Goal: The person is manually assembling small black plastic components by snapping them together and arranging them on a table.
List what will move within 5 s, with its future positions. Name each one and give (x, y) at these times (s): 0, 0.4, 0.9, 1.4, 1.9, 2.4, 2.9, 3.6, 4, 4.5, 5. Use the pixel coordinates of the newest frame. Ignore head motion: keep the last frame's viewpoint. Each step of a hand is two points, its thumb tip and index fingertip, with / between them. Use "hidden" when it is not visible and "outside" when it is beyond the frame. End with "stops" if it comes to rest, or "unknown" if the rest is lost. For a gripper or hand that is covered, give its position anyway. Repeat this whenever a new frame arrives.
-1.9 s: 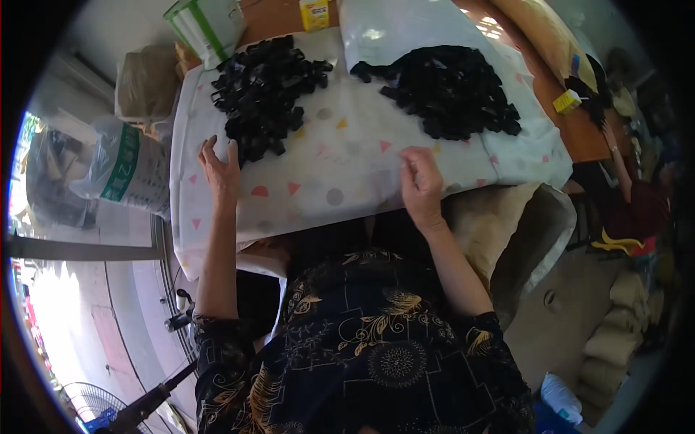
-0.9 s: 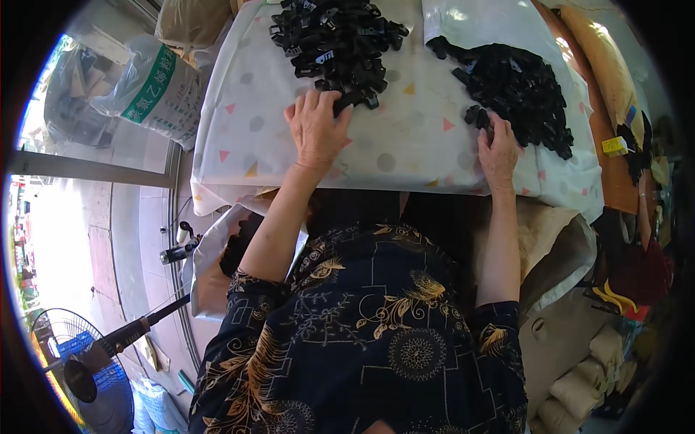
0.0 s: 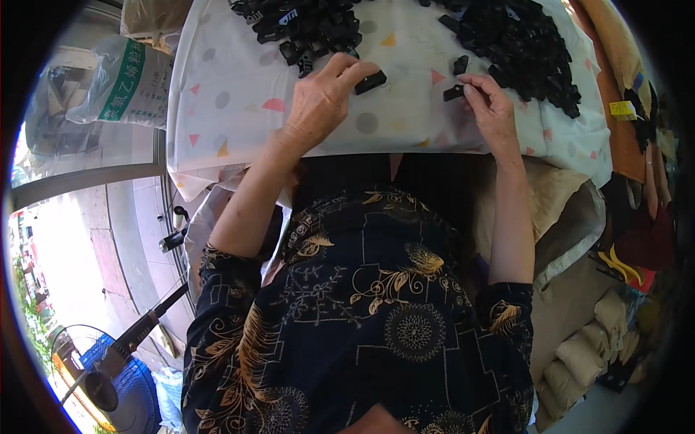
black plastic buckle housing: (370, 82) (374, 81) (379, 87) (363, 88) (376, 90) (382, 93) stops
black plastic buckle housing: hidden hidden (303, 64) (303, 64) (303, 64) (297, 67) (402, 62) (394, 61) (395, 62) (392, 61) (395, 55)
small black plastic insert: (454, 93) (436, 98) (429, 91) (376, 99) hidden hidden hidden hidden hidden hidden hidden
small black plastic insert: (460, 65) (460, 65) (460, 65) (460, 65) (460, 65) (458, 69) (447, 71) (403, 66) (412, 68) (403, 71) hidden
left hand: (347, 84)/(367, 72) (360, 92)/(372, 81) (373, 112)/(371, 82) (366, 115)/(366, 89) (342, 104)/(330, 82) (287, 78)/(281, 65) (393, 72)/(391, 56) (391, 81)/(392, 62) (393, 88)/(390, 67) (391, 87)/(390, 63) (385, 76)/(385, 56)
right hand: (464, 88)/(458, 79) (450, 87)/(447, 72) (434, 103)/(428, 81) (393, 106)/(380, 91) (405, 111)/(391, 89) (472, 76)/(456, 61) (449, 77)/(445, 58) (411, 78)/(406, 61) (418, 84)/(410, 63) (422, 87)/(407, 67) (418, 80)/(401, 56)

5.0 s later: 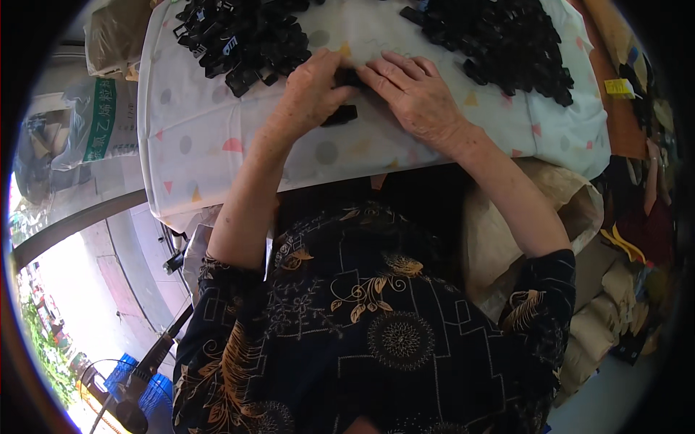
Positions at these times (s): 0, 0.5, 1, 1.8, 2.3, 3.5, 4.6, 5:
black plastic buckle housing: (347, 77) (367, 111) stops
black plastic buckle housing: hidden hidden hidden hidden (376, 56) (370, 75) (386, 88) (386, 88)
black plastic buckle housing: hidden hidden hidden hidden hidden hidden (305, 62) (335, 49)
small black plastic insert: hidden hidden hidden (440, 69) (434, 88) (382, 81) hidden hidden
small black plastic insert: hidden hidden hidden hidden hidden hidden (450, 31) (413, 68)
left hand: (350, 90)/(347, 69) (356, 106)/(346, 77) (365, 105)/(352, 62) (266, 57)/(280, 41) (379, 75)/(370, 56) (368, 90)/(367, 70) (296, 63)/(311, 48) (328, 59)/(328, 44)
right hand: (385, 91)/(363, 67) (347, 50)/(337, 35) (359, 43)/(355, 27) (447, 79)/(440, 59) (452, 91)/(430, 73) (397, 90)/(383, 71) (453, 37)/(447, 20) (424, 76)/(414, 57)

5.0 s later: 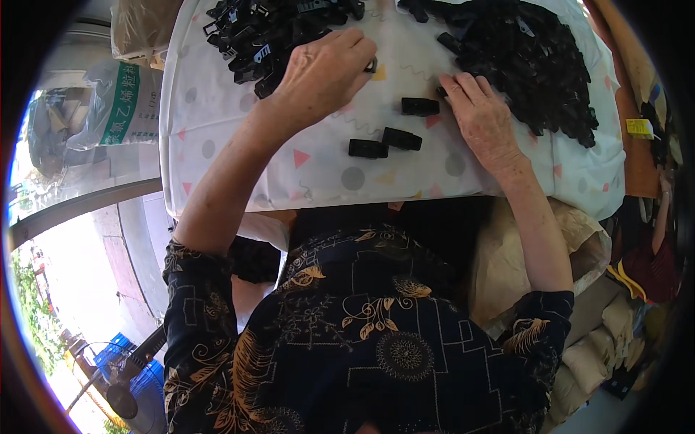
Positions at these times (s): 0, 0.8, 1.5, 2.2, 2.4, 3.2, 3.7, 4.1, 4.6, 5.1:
black plastic buckle housing: (369, 65) (420, 68) (415, 69) (419, 99) stops
black plastic buckle housing: hidden hidden hidden hidden (295, 72) (398, 47) (417, 65) (420, 70) (410, 68) (417, 68)
small black plastic insert: (444, 90) (438, 75) (421, 76) hidden hidden hidden hidden hidden hidden hidden
small black plastic insert: hidden hidden hidden hidden hidden (480, 90) (478, 91) (443, 70) (420, 73) hidden
left hand: (360, 72)/(361, 57) (405, 79)/(412, 64) (404, 80)/(407, 63) (383, 88)/(383, 71) (295, 72)/(299, 60) (405, 59)/(403, 31) (404, 63)/(416, 49) (412, 80)/(418, 59) (405, 82)/(407, 61) (402, 74)/(402, 53)
right hand: (454, 99)/(447, 79) (446, 82)/(441, 65) (440, 92)/(423, 71) (504, 83)/(509, 64) (508, 84)/(508, 67) (480, 105)/(483, 74) (482, 102)/(480, 82) (451, 80)/(446, 61) (439, 86)/(423, 67) (433, 58)/(416, 36)

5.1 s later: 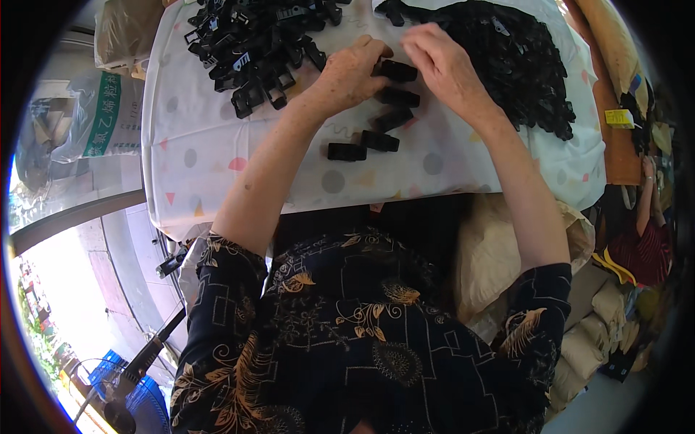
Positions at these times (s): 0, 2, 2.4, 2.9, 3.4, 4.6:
black plastic buckle housing: (396, 71) (396, 98) stops
black plastic buckle housing: hidden (393, 64) (394, 65) (395, 66) (386, 65) (398, 80)
small black plastic insert: hidden (466, 88) (469, 94) (429, 58) (400, 67) hidden
left hand: (382, 77)/(382, 57) (387, 76)/(385, 56) (389, 76)/(390, 56) (387, 74)/(386, 55) (385, 74)/(385, 55) (393, 41)/(410, 30)
right hand: (412, 61)/(396, 39) (482, 92)/(473, 73) (482, 102)/(469, 81) (428, 67)/(427, 53) (409, 73)/(400, 56) (461, 78)/(460, 62)

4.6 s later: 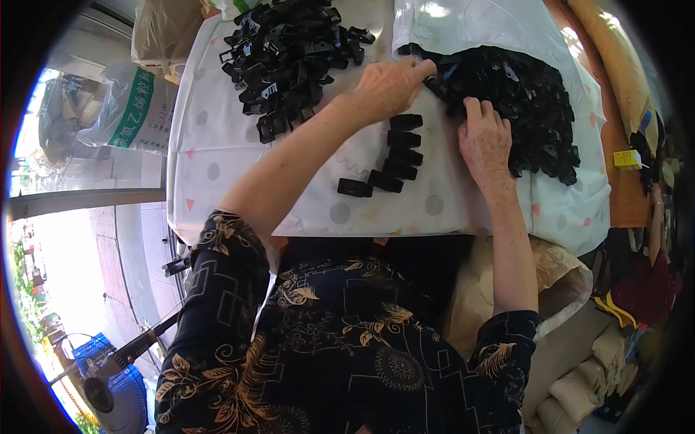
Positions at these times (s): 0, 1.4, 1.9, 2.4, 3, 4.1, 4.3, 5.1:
small black plastic insert: (462, 111) (424, 91) (407, 97) hidden hidden hidden hidden hidden
bunch of black plastic buckles: hidden hidden hidden (409, 145) (406, 129) (334, 132) (237, 218) hidden
left hand: (406, 81)/(423, 71) (398, 107)/(396, 84) (395, 107)/(397, 88) (411, 186)/(404, 150) (390, 171)/(396, 149) (344, 149)/(321, 118) (249, 228)/(233, 203) (295, 115)/(281, 92)
right hand: (469, 120)/(468, 104) (433, 100)/(426, 82) (428, 107)/(408, 93) (419, 139)/(383, 108) (401, 130)/(396, 109) (348, 112)/(333, 115) (241, 195)/(237, 202) (396, 152)/(399, 136)

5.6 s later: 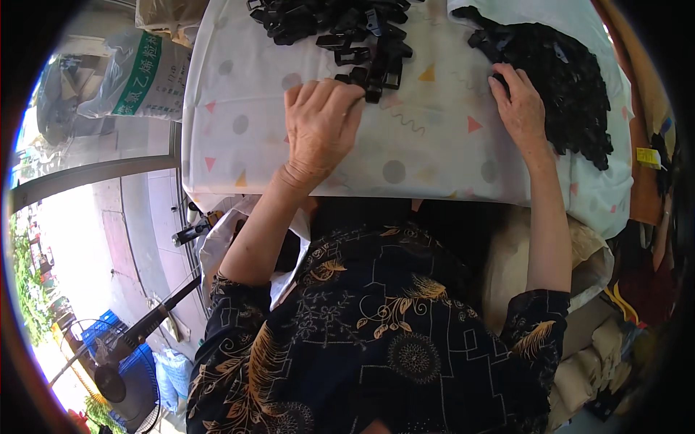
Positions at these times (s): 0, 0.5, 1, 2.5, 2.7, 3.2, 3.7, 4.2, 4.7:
black plastic buckle housing: (357, 80) (378, 97) (446, 142) (442, 136) stops
black plastic buckle housing: hidden hidden hidden hidden (396, 76) (431, 100) (439, 106) (441, 106) (433, 105)
small black plastic insert: (498, 78) (489, 105) (483, 119) hidden hidden hidden hidden hidden hidden
small black plastic insert: hidden hidden hidden hidden hidden (492, 61) (478, 79) (466, 98) (442, 106)
left hand: (359, 105)/(356, 85) (371, 119)/(369, 107) (427, 153)/(441, 132) (397, 109)/(404, 84) (391, 93)/(392, 74) (423, 113)/(423, 94) stops
right hand: (494, 81)/(495, 67) (496, 113)/(493, 93) (481, 133)/(481, 109) (485, 70)/(484, 49) (481, 54)/(479, 41) (485, 64)/(488, 44) (488, 94)/(480, 83) (478, 108)/(471, 92) (456, 120)/(446, 108)

